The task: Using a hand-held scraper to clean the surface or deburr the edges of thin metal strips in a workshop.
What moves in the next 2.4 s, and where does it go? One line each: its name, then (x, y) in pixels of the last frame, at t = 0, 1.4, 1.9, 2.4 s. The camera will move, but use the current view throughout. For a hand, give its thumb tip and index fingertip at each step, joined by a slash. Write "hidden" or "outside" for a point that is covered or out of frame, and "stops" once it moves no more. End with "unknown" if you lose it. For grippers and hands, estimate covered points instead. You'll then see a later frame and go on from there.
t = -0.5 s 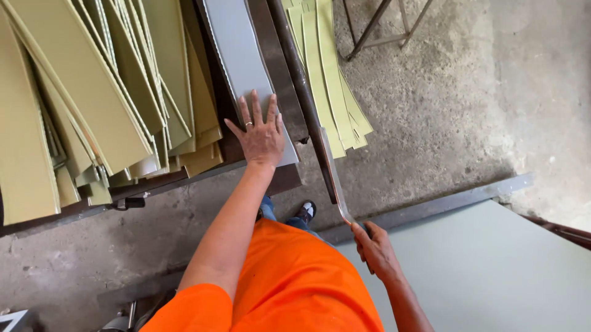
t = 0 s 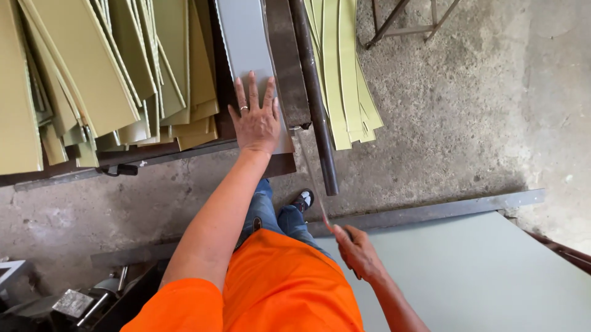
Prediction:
long metal hand scraper: (319, 201) (311, 169) (332, 159) (352, 105)
right hand: (338, 228)/(342, 246) (324, 197)/(324, 210) (330, 186)/(332, 201) (337, 149)/(333, 168)

